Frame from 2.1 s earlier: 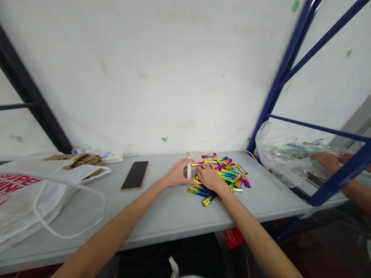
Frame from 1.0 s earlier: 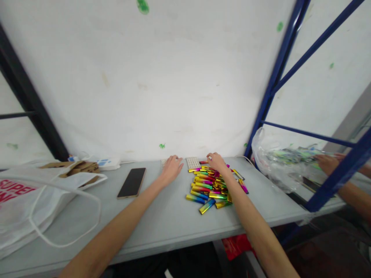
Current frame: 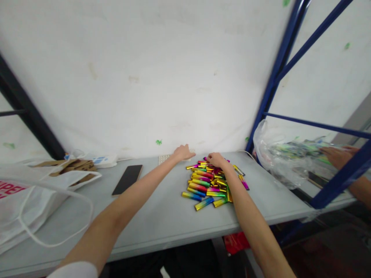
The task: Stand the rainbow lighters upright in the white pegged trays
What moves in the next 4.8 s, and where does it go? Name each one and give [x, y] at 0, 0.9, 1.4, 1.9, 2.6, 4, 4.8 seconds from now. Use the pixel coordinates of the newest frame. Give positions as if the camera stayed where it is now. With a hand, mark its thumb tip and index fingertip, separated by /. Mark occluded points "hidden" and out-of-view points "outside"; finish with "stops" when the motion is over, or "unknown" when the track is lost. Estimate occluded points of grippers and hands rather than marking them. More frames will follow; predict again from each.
white pegged tray: hidden [173, 186] [174, 184] [185, 181] [183, 183] stops
gold rainbow lighter: hidden hidden [232, 156] [201, 150] hidden [176, 171] [174, 173]
left hand: [193, 156]/[186, 150] [172, 195]/[176, 179] [171, 194]/[170, 180] [183, 192]/[180, 177] [177, 195]/[176, 178] stops
right hand: [207, 158]/[207, 161] [235, 168]/[238, 166] [231, 158]/[233, 155] [197, 145]/[197, 146] unknown

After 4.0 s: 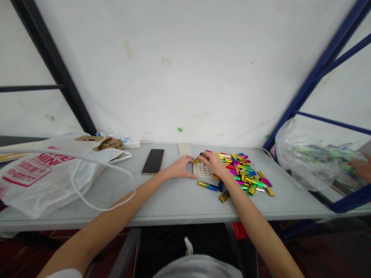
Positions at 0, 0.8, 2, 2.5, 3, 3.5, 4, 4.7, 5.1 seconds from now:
blue-gold rainbow lighter: [208, 186] [207, 186] [212, 160] [214, 158] [210, 161] [205, 162] [198, 160] stops
red-gold rainbow lighter: hidden hidden hidden hidden hidden hidden hidden [223, 163] [232, 150]
right hand: [196, 156]/[203, 162] [208, 184]/[207, 180] [205, 157]/[206, 165] [208, 157]/[212, 168] [205, 159]/[204, 162] [200, 161]/[202, 165] [196, 162]/[200, 163] [220, 163]/[220, 165] [228, 148]/[224, 150]

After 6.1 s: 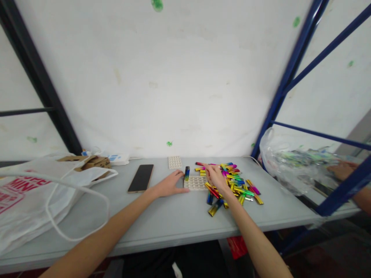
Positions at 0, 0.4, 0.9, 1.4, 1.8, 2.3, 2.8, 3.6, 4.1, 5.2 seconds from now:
red-gold rainbow lighter: [208, 169] [209, 168] [204, 168] [190, 175] [187, 177] stops
red-gold rainbow lighter: [201, 164] [201, 164] [201, 164] [201, 164] [201, 164] [201, 164] [200, 164] [201, 170] [205, 170] [192, 178]
right hand: [204, 163]/[208, 174] [205, 165]/[207, 175] [199, 168]/[199, 170] [192, 175]/[194, 181] [189, 178]/[190, 179] [194, 170]/[195, 174] [199, 164]/[197, 163] [196, 170]/[200, 177] [199, 168]/[205, 176] [188, 178]/[193, 184]

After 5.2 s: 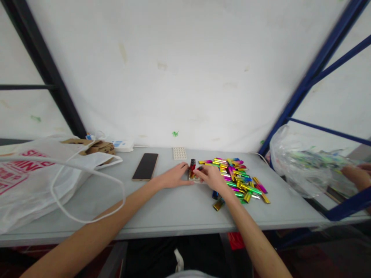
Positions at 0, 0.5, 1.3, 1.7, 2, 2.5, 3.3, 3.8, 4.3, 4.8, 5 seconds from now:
green-gold rainbow lighter: hidden hidden [216, 161] [219, 160] [220, 160] [216, 164] [204, 163] [214, 164] [215, 164] [214, 164] [211, 163]
right hand: [194, 170]/[198, 177] [188, 173]/[194, 173] [215, 165]/[214, 165] [221, 153]/[221, 148] [215, 157]/[214, 154] [209, 160]/[208, 156] [200, 162]/[199, 162] [206, 160]/[212, 170] [207, 160]/[213, 171] [208, 161]/[210, 167] [205, 162]/[206, 166]

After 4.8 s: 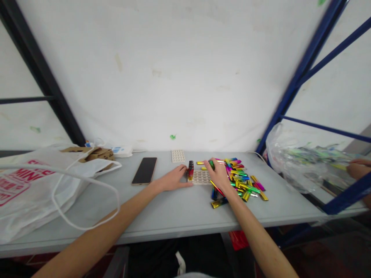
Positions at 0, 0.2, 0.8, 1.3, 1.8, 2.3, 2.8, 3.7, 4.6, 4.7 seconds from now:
green-gold rainbow lighter: [212, 164] [209, 164] [195, 175] [193, 176] stops
magenta-gold rainbow lighter: [202, 163] [202, 163] [202, 163] [202, 163] [202, 163] [202, 163] [204, 155] [211, 162] [210, 160] [206, 161]
right hand: [205, 162]/[208, 168] [203, 163]/[204, 167] [195, 171]/[200, 178] [193, 173]/[197, 181] [190, 180]/[195, 182] [207, 161]/[205, 160] [205, 153]/[205, 154] [205, 159]/[212, 169] [204, 159]/[206, 164] [202, 161]/[201, 163]

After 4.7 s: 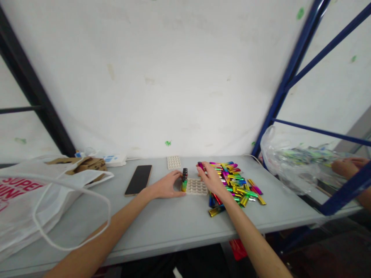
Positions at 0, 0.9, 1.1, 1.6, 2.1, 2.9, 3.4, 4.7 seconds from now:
magenta-gold rainbow lighter: [202, 167] [193, 177] stops
blue-gold rainbow lighter: hidden hidden hidden hidden hidden [223, 153] [210, 166] [206, 168]
right hand: [198, 167]/[197, 170] [192, 179]/[193, 180] [192, 181]/[193, 181] [218, 163]/[217, 161] [226, 167]/[226, 167] [222, 152]/[221, 155] [208, 162]/[206, 168] [202, 168]/[203, 172]

